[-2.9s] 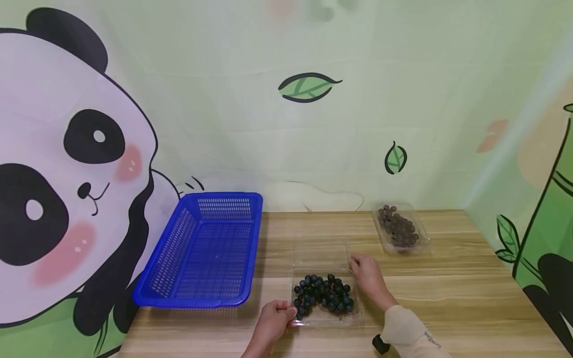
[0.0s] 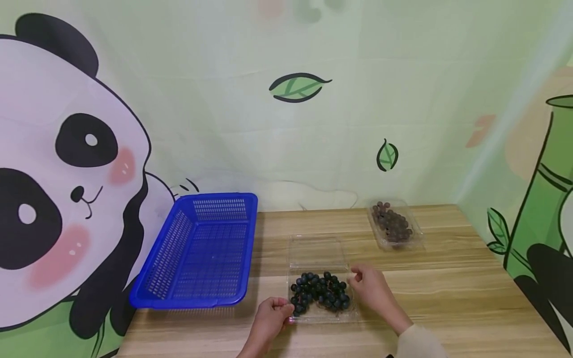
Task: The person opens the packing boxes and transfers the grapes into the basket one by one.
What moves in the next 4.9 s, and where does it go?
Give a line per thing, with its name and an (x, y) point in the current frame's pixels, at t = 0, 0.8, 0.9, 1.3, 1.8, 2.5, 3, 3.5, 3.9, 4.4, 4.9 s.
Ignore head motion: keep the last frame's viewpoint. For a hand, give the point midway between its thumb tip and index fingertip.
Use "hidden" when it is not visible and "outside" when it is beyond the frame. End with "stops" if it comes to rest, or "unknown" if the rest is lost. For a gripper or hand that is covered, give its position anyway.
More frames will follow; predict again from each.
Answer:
left hand: (288, 294) (287, 294) (287, 293) (287, 290) (295, 283) (324, 286) (337, 290) stops
right hand: (342, 267) (346, 280) stops

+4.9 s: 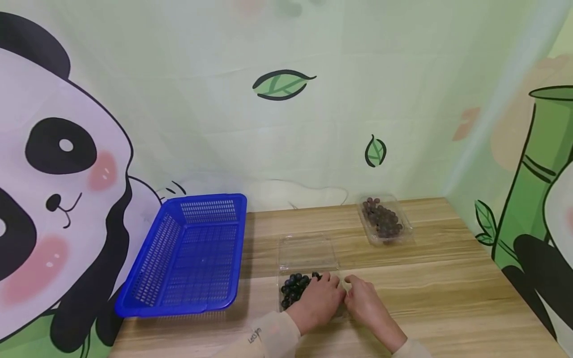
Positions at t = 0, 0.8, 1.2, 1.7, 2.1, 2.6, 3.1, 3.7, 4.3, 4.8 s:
bunch of black grapes: (299, 285) (299, 285) (299, 285) (299, 285) (299, 285) (294, 287) (296, 289) (296, 290) (298, 299) (305, 308)
left hand: (330, 289) (324, 295) (320, 296) (325, 291) (327, 289) (327, 288) (327, 292) (328, 290) (326, 279) (322, 273)

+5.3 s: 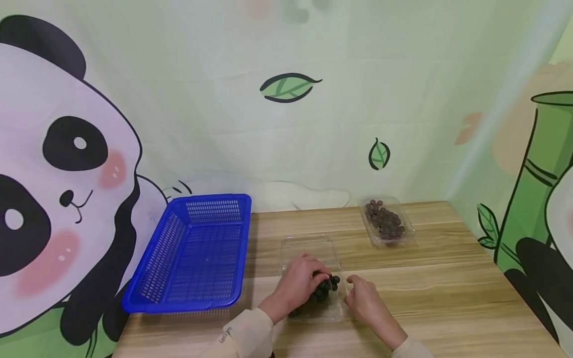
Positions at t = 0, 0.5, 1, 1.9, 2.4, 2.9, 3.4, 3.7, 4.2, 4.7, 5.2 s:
bunch of black grapes: (316, 292) (319, 288) (320, 283) (320, 267) (319, 260) (319, 258) (318, 255) (317, 251) (319, 247) (314, 246) (304, 247)
left hand: (323, 268) (324, 261) (322, 255) (318, 240) (319, 232) (318, 229) (317, 225) (316, 222) (318, 216) (314, 216) (303, 215)

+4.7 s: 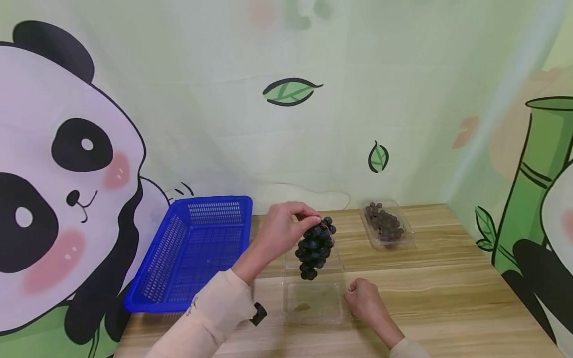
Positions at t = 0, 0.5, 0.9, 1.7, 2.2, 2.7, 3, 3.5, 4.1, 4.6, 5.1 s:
bunch of black grapes: (315, 247) (305, 247) (297, 244) (272, 243) (257, 243) (243, 241) (233, 241) (223, 241) (206, 245) (189, 249) (170, 254)
left hand: (315, 216) (304, 216) (295, 214) (269, 213) (253, 212) (238, 211) (229, 210) (217, 209) (200, 213) (182, 217) (162, 222)

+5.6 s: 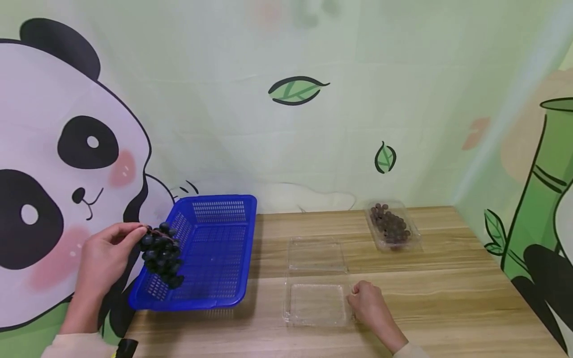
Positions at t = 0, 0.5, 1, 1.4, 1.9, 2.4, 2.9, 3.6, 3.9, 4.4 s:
bunch of black grapes: (161, 255) (153, 260) (155, 259) (157, 249) (163, 239) (171, 230) (175, 222) (183, 214) (186, 212) (190, 209)
left hand: (153, 223) (145, 228) (146, 226) (147, 219) (153, 210) (162, 201) (166, 195) (176, 188) (178, 185) (183, 184)

